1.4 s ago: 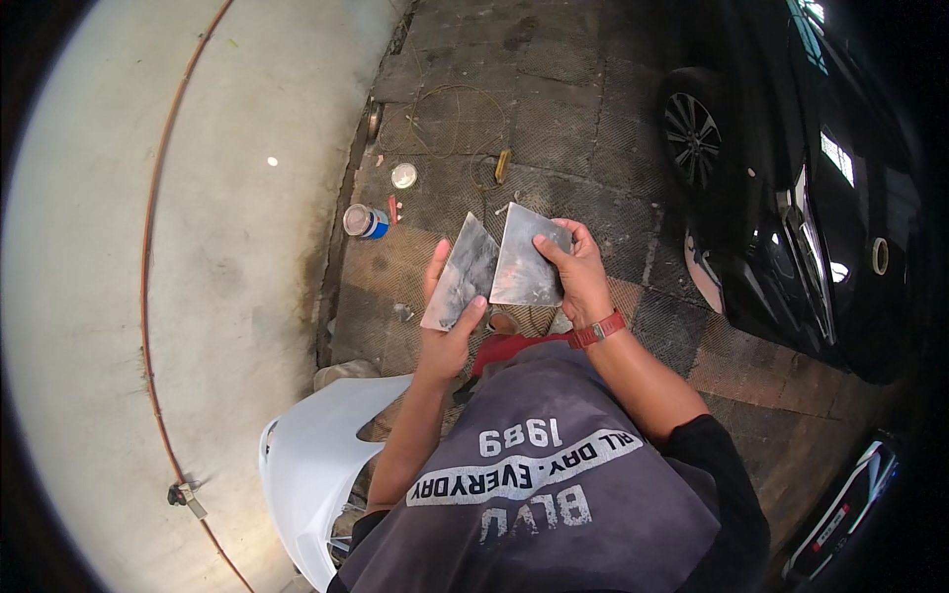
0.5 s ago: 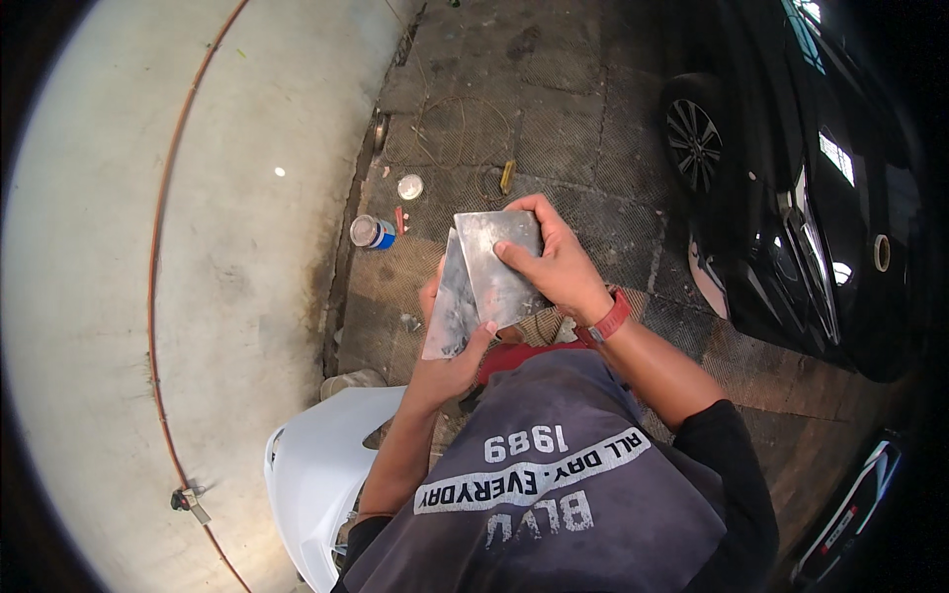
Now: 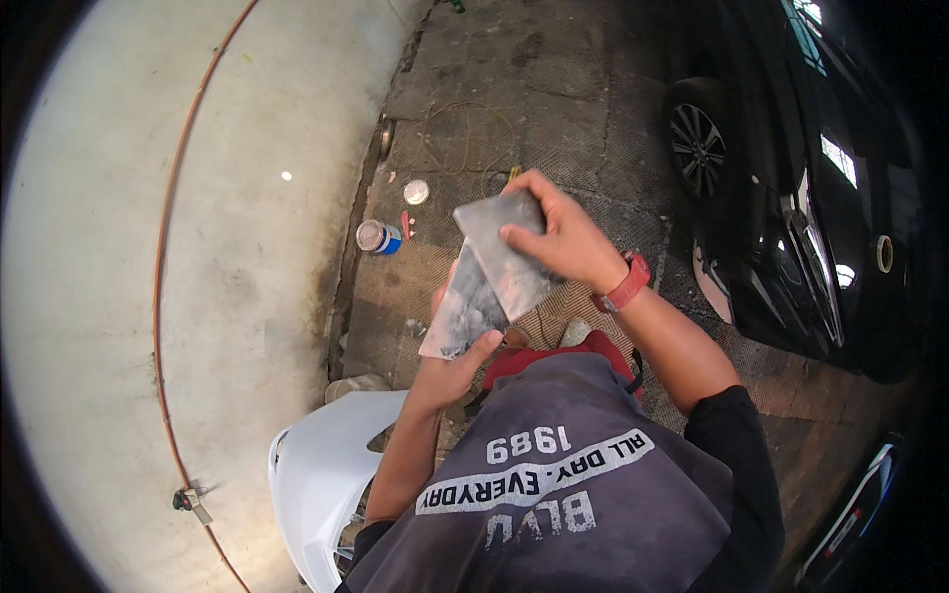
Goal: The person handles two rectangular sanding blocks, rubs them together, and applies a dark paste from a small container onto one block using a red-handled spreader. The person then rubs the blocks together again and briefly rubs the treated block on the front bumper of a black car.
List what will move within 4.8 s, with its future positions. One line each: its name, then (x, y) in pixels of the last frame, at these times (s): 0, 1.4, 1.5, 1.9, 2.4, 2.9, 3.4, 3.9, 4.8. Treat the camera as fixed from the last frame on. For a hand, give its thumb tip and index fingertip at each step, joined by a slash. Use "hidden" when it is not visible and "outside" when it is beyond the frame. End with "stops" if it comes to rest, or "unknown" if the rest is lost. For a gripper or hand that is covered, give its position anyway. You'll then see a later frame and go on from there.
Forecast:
rectangular metal putty scraper: (464, 311) (466, 297) (469, 308) (462, 278) (468, 287) (527, 355) (459, 272) (453, 290) (459, 305)
rectangular metal putty scraper: (510, 251) (516, 258) (507, 291) (526, 288) (529, 241) (488, 309) (527, 274) (506, 292) (538, 299)
left hand: (495, 334)/(464, 275) (500, 305)/(491, 270) (476, 307)/(481, 269) (469, 296)/(463, 273) (491, 302)/(486, 288) (517, 337)/(514, 314) (463, 298)/(453, 268) (489, 302)/(490, 288) (447, 298)/(452, 290)
right hand: (506, 238)/(505, 203) (511, 254)/(517, 225) (504, 272)/(506, 246) (534, 262)/(521, 269) (526, 230)/(538, 217) (491, 298)/(493, 269) (531, 261)/(515, 266) (503, 280)/(508, 259) (534, 282)/(523, 260)

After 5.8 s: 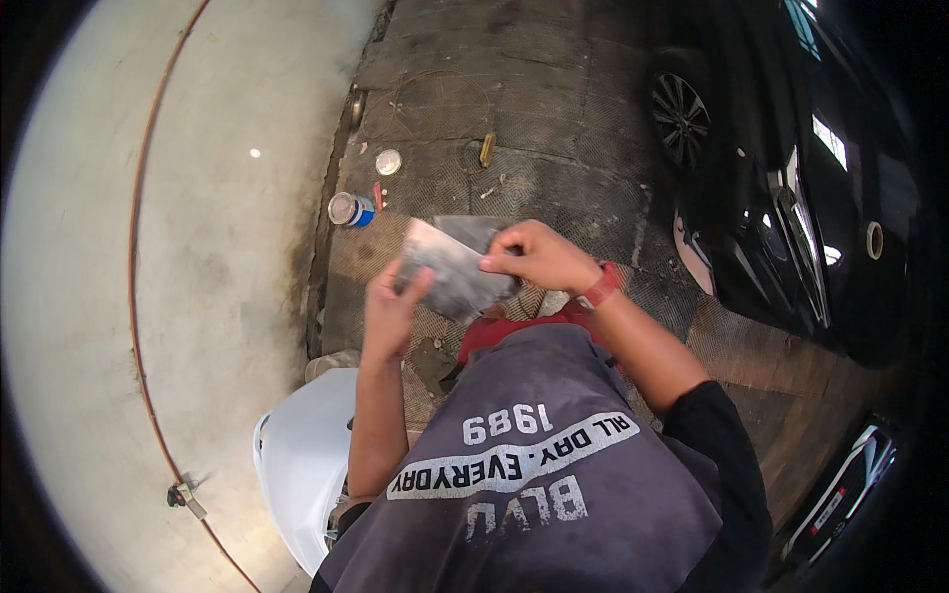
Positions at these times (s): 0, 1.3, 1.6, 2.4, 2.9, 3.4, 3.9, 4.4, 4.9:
rectangular metal putty scraper: (449, 271) (441, 222) (463, 274) (441, 269) (345, 264) (420, 226) (342, 215) (307, 253) (305, 249)
rectangular metal putty scraper: (477, 233) (473, 268) (487, 228) (531, 252) (498, 255) (451, 289) (371, 216) (370, 194) (374, 185)
left hand: (428, 268)/(429, 254) (464, 275)/(469, 259) (462, 286)/(468, 276) (438, 286)/(423, 258) (347, 276)/(323, 260) (423, 249)/(425, 261) (351, 253)/(372, 236) (297, 273)/(302, 257) (317, 264)/(307, 251)
right hand: (484, 266)/(495, 271) (476, 251)/(488, 233) (497, 211)/(504, 189) (533, 233)/(522, 213) (496, 252)/(502, 255) (464, 257)/(458, 253) (391, 206)/(393, 198) (369, 199)/(386, 168) (331, 259)/(300, 246)

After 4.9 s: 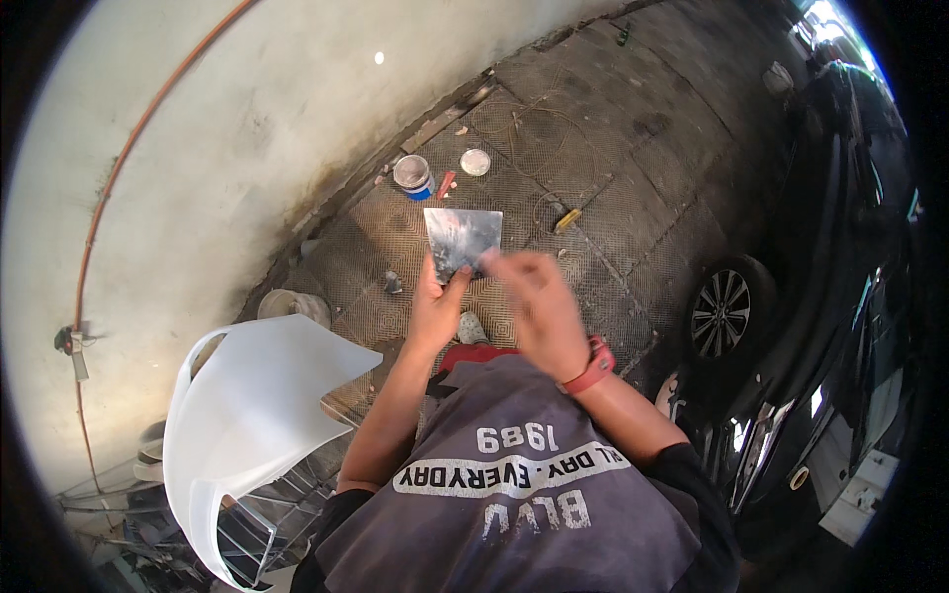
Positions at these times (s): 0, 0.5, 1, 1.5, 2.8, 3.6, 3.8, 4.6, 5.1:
rectangular metal putty scraper: (463, 242) (548, 291) (506, 259) (580, 287) (595, 329) (550, 267) (576, 309) (510, 313) (408, 256)
rectangular metal putty scraper: (570, 241) (583, 239) (605, 281) (607, 266) (607, 286) (569, 305) (608, 287) (530, 272) (462, 279)
left hand: (470, 270)/(460, 243) (532, 304)/(525, 274) (511, 293)/(475, 251) (601, 304)/(585, 270) (605, 323)/(583, 295) (555, 301)/(548, 283) (571, 309)/(560, 285) (486, 311)/(478, 293) (403, 262)/(411, 259)
right hand: (517, 294)/(502, 259) (584, 262)/(579, 262) (615, 263)/(619, 246) (617, 248)/(619, 239) (615, 287)/(613, 254) (600, 311)/(590, 286) (608, 281)/(602, 260) (533, 307)/(538, 306) (471, 271)/(463, 264)

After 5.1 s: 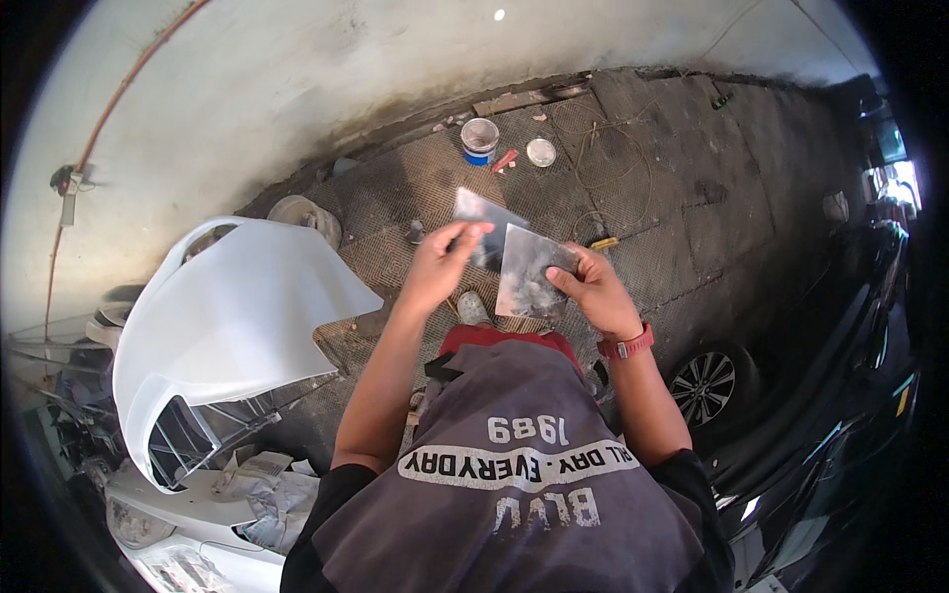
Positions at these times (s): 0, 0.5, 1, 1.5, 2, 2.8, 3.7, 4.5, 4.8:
rectangular metal putty scraper: (486, 227) (457, 237) (450, 193) (485, 216) (482, 225) (473, 219) (481, 182) (518, 123) (513, 127)
rectangular metal putty scraper: (534, 274) (533, 229) (503, 239) (605, 120) (500, 169) (506, 196) (548, 196) (544, 111) (541, 112)
left hand: (481, 232)/(486, 230) (458, 243)/(459, 239) (453, 211)/(452, 213) (489, 229)/(479, 193) (463, 216)/(464, 197) (444, 208)/(471, 208) (479, 189)/(468, 165) (476, 132)/(452, 113) (495, 174)/(472, 147)
right hand: (548, 271)/(540, 259) (549, 224)/(544, 211) (511, 233)/(505, 222) (631, 126)/(635, 104) (505, 213)/(512, 224) (528, 182)/(533, 171) (557, 199)/(548, 194) (541, 126)/(543, 141) (538, 130)/(537, 146)

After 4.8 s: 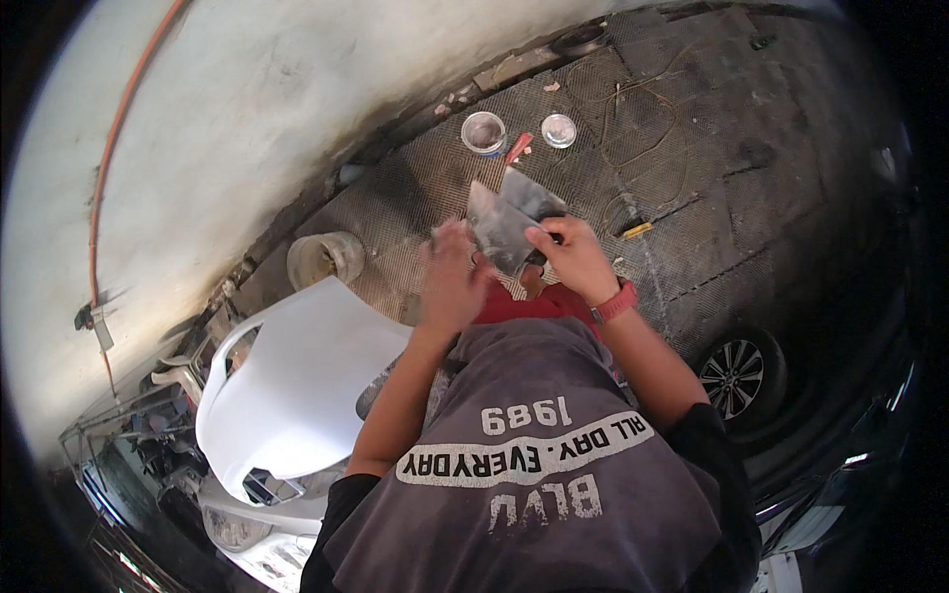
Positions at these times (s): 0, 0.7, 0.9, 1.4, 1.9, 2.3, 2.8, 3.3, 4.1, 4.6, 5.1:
rectangular metal putty scraper: (498, 227) (425, 196) (429, 212) (435, 288) (431, 312) (471, 201) (508, 128) (451, 102) stops
rectangular metal putty scraper: (532, 194) (478, 221) (482, 179) (521, 307) (523, 330) (550, 218) (548, 134) (452, 103) stops
red hardener tube: (519, 148) (519, 148) (519, 148) (519, 148) (519, 148) (519, 148) (519, 148) (519, 148) (535, 150) (566, 160) (566, 160)
left hand: (488, 273)/(458, 237) (405, 201)/(410, 191) (412, 209)/(417, 198) (418, 280)/(421, 276) (420, 302)/(426, 304) (458, 196)/(458, 190) (495, 121)/(499, 115) (441, 101)/(442, 95) (429, 98)/(432, 93) (429, 96)/(432, 91) (436, 94)/(438, 89)
right hand: (529, 231)/(532, 246) (464, 228)/(479, 234) (461, 209)/(471, 215) (524, 301)/(523, 306) (526, 329)/(526, 332) (555, 229)/(565, 213) (547, 141)/(554, 129) (523, 140)/(522, 141) (525, 155)/(527, 153) (493, 140)/(509, 128) (508, 137)/(520, 130)

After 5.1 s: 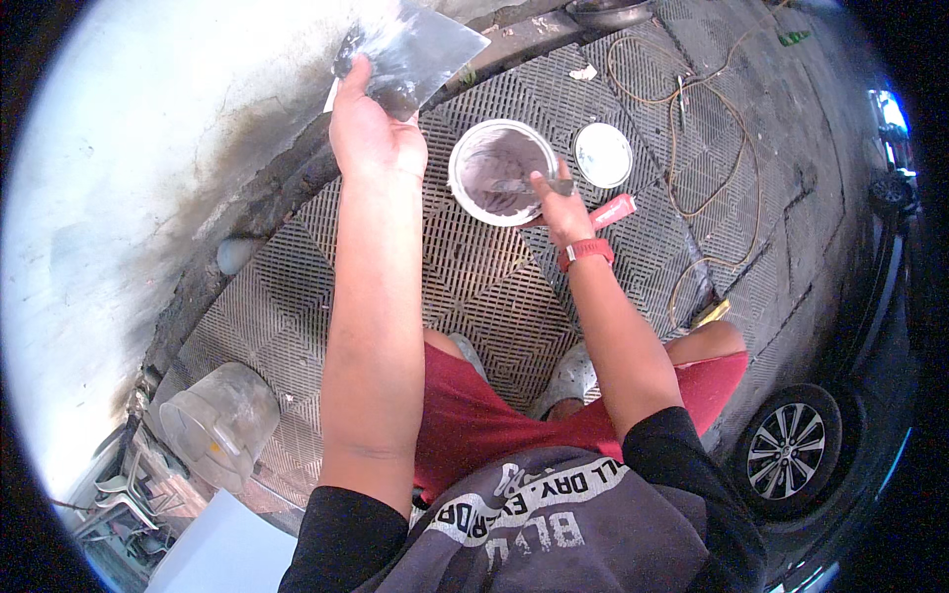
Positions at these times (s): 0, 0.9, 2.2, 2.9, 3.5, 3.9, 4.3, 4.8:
rectangular metal putty scraper: (411, 56) (454, 141) (531, 155) (502, 153) (529, 147) (548, 149) stops
rectangular metal putty scraper: (406, 61) (449, 136) (530, 158) (501, 155) (528, 149) (549, 151) (559, 150) (556, 154)
open blue can of body filler: (503, 172) (554, 173) (583, 198) (560, 189) (584, 188) (596, 193) stops
narrow metal stirring knife: (540, 187) (588, 172) (619, 187) (622, 182) (679, 195) (674, 200) (662, 203) (650, 195)
left hand: (360, 51)/(367, 45) (450, 130)/(455, 98) (539, 229)/(528, 180) (520, 220)/(499, 170) (543, 212)/(527, 172) (558, 217)/(545, 175) (565, 219)/(548, 183) (559, 222)/(541, 187)
right hand: (530, 171)/(546, 154) (581, 184)/(582, 179) (615, 210)/(611, 193) (610, 186)/(605, 177) (680, 198)/(674, 186) (688, 201)/(680, 193) (676, 204)/(675, 201) (661, 199)/(659, 192)

